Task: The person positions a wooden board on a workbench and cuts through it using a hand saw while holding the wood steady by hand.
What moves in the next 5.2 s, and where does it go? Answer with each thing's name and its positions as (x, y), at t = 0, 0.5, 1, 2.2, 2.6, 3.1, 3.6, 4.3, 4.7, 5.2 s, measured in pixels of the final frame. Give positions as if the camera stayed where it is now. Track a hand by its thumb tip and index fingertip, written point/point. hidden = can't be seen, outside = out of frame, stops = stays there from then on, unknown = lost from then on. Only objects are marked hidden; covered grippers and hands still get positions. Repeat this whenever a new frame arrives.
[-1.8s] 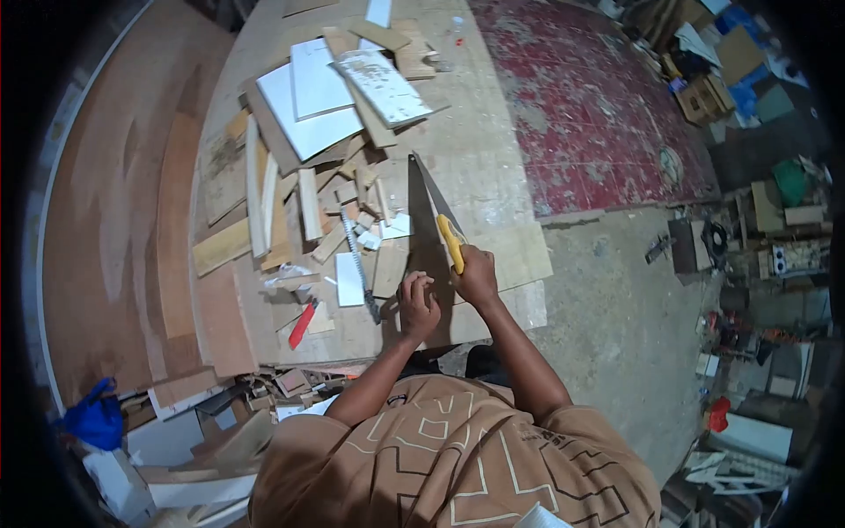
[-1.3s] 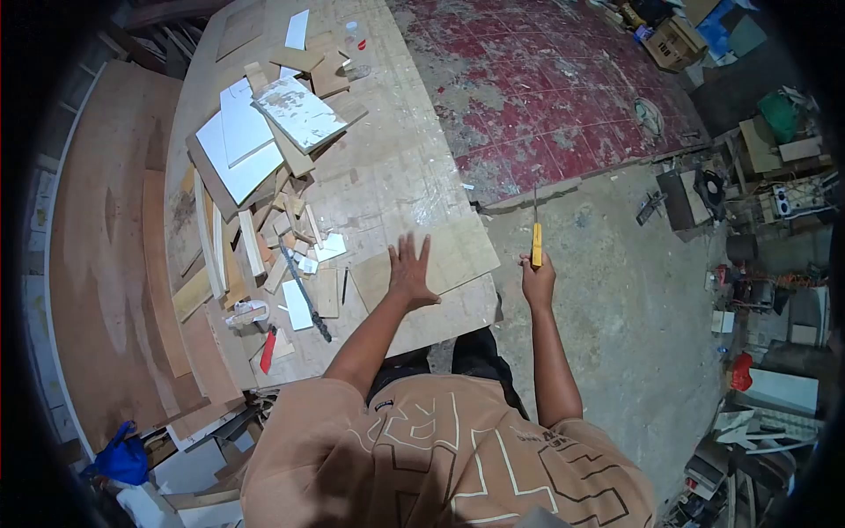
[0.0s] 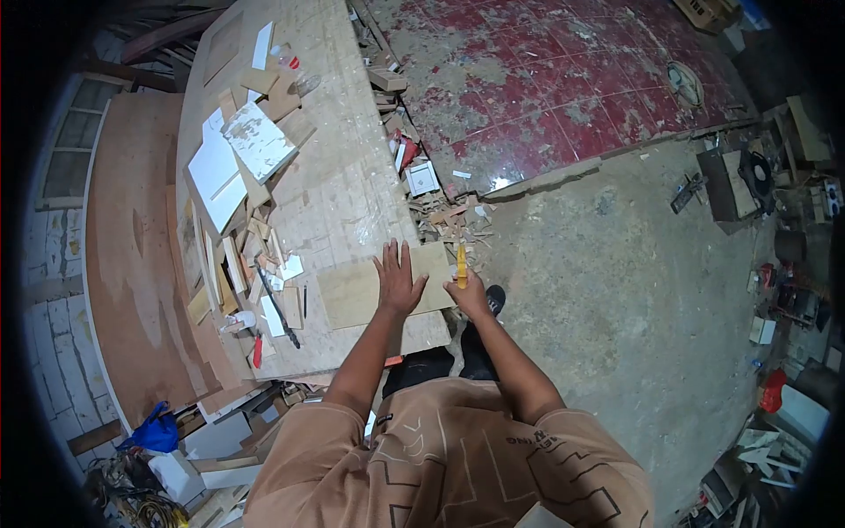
hand saw with yellow handle: (462, 253) (473, 253) (592, 246) (569, 230) (467, 255) (465, 257) (469, 254) (457, 262) stops
left hand: (430, 278)/(405, 243) (430, 275)/(405, 244) (570, 276)/(565, 273) (509, 291)/(503, 282) (400, 281)/(386, 263) (408, 285)/(387, 258) (413, 283)/(392, 256) (415, 281)/(392, 255) (417, 279)/(393, 252) (427, 277)/(411, 246)
right hand: (444, 283)/(455, 277) (455, 282)/(461, 272) (588, 284)/(588, 277) (571, 261)/(579, 259) (461, 287)/(473, 288) (460, 277)/(463, 279) (467, 275)/(468, 275) (453, 285)/(460, 284) stops

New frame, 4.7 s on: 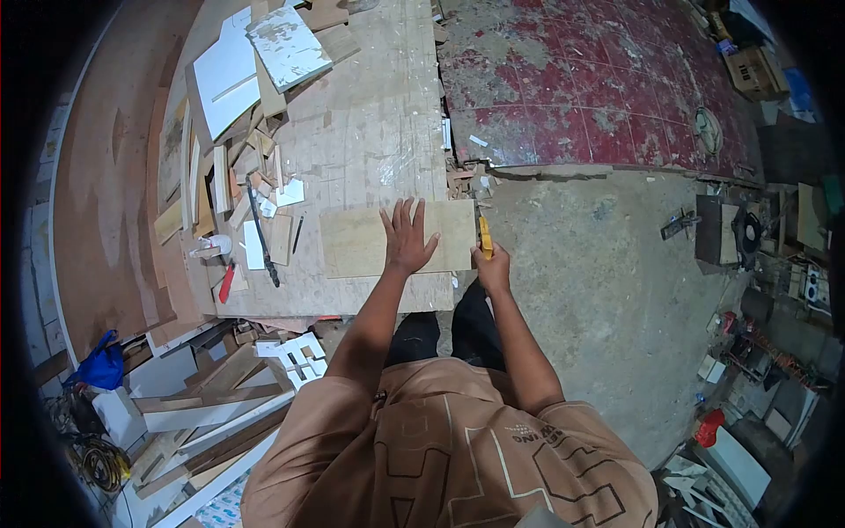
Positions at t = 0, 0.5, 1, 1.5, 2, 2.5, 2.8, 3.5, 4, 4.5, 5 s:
hand saw with yellow handle: (482, 224) (484, 224) (484, 226) (516, 220) (443, 252) (450, 268) stops
left hand: (436, 235)/(419, 200) (448, 235)/(440, 199) (447, 231)/(448, 198) (448, 232)/(446, 198) (438, 227)/(440, 200) (443, 228)/(444, 201) stops
right hand: (472, 248)/(477, 247) (475, 249)/(478, 248) (476, 250)/(478, 250) (489, 250)/(493, 260) (438, 315)/(447, 319) (441, 324)/(450, 326) (443, 330)/(452, 330) (444, 330)/(454, 330) (446, 326)/(455, 328) (446, 322)/(455, 321) (444, 329)/(453, 330)

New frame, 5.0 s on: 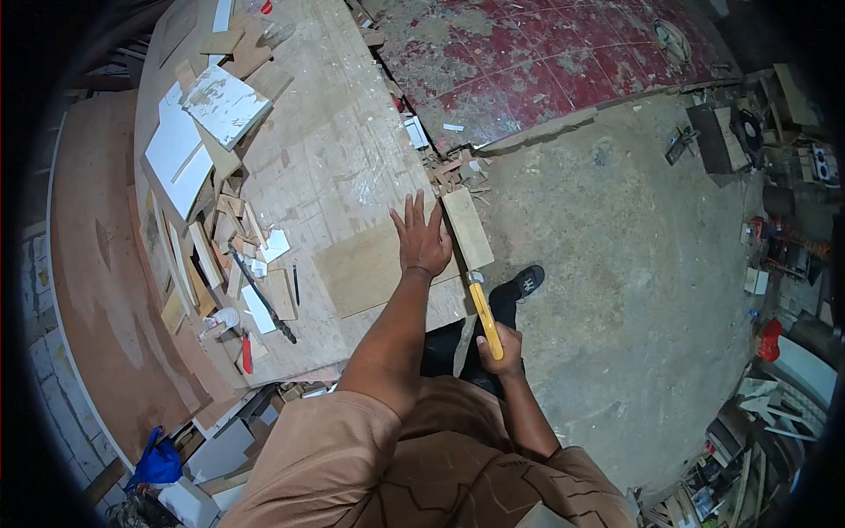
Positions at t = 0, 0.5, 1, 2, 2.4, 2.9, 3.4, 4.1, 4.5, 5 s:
hand saw with yellow handle: (466, 268) (468, 269) (466, 263) (469, 275) (458, 245) (464, 267) (456, 245) (456, 241) (461, 272) (454, 238)
left hand: (443, 234)/(438, 203) (443, 234)/(438, 202) (442, 233)/(438, 204) (442, 233)/(433, 199) (442, 233)/(430, 194) (440, 231)/(422, 192) unknown
right hand: (475, 338)/(486, 336) (481, 340)/(488, 338) (475, 329)/(483, 326) (480, 348)/(487, 345) (461, 296)/(471, 297) (475, 336)/(484, 337) (459, 297)/(469, 300) (457, 290)/(471, 299) (470, 348)/(483, 354) (454, 281)/(468, 291)

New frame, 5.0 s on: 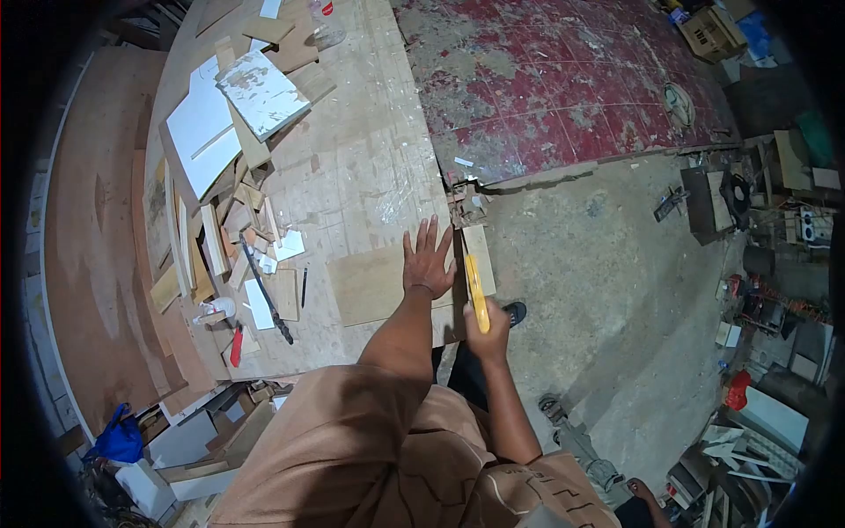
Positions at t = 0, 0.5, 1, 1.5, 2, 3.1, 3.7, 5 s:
hand saw with yellow handle: (471, 268) (472, 264) (475, 300) (473, 278) (471, 256) (476, 293) (473, 282) (474, 275)
right hand: (467, 305)/(477, 316) (469, 305)/(479, 314) (476, 365)/(485, 371) (470, 327)/(479, 333) (468, 292)/(475, 300) (475, 350)/(483, 357) (473, 334)/(481, 343) (470, 322)/(479, 329)

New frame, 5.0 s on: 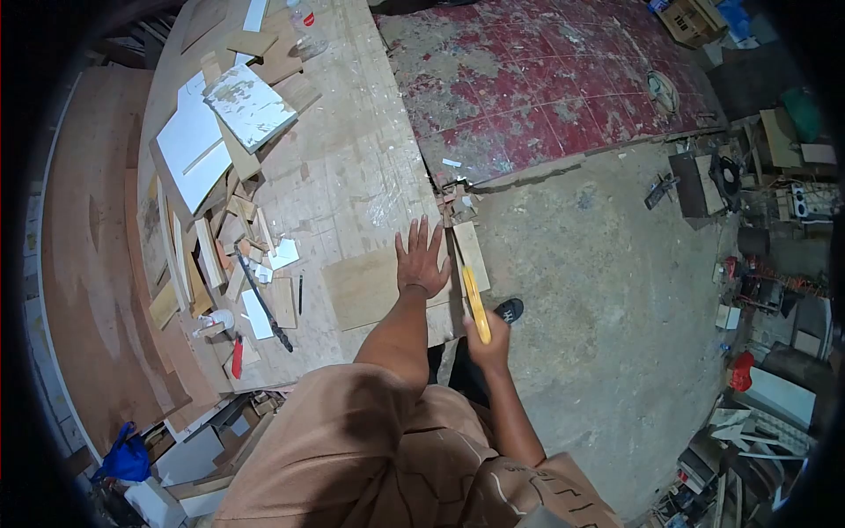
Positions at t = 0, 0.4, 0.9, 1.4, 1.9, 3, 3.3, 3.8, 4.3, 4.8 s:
hand saw with yellow handle: (466, 271) (463, 264) (473, 296) (467, 284) (461, 254) (469, 290) (458, 256) (460, 258) (465, 292) (463, 293)
right hand: (465, 317)/(475, 324) (464, 309)/(472, 318) (477, 361)/(486, 366) (465, 335)/(477, 343) (457, 279)/(465, 290) (471, 349)/(481, 359) (455, 293)/(465, 303) (460, 295)/(468, 303) (468, 348)/(476, 358) (460, 351)/(471, 357)

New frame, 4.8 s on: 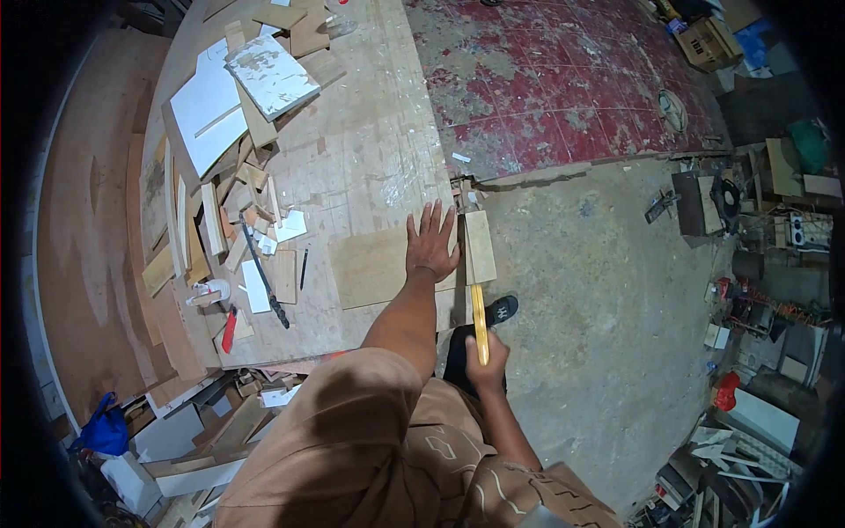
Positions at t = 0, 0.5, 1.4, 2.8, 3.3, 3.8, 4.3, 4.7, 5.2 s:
hand saw with yellow handle: (474, 277) (475, 248) (481, 265) (479, 267) (478, 261) (490, 270) (482, 267) (482, 261) (481, 287)
right hand: (468, 335)/(477, 343) (471, 276)/(479, 287) (488, 322)/(491, 332) (484, 327)/(491, 336) (476, 309)/(487, 316) (490, 310)/(490, 317) (482, 312)/(490, 320) (486, 315)/(492, 320) (486, 346)/(492, 352)

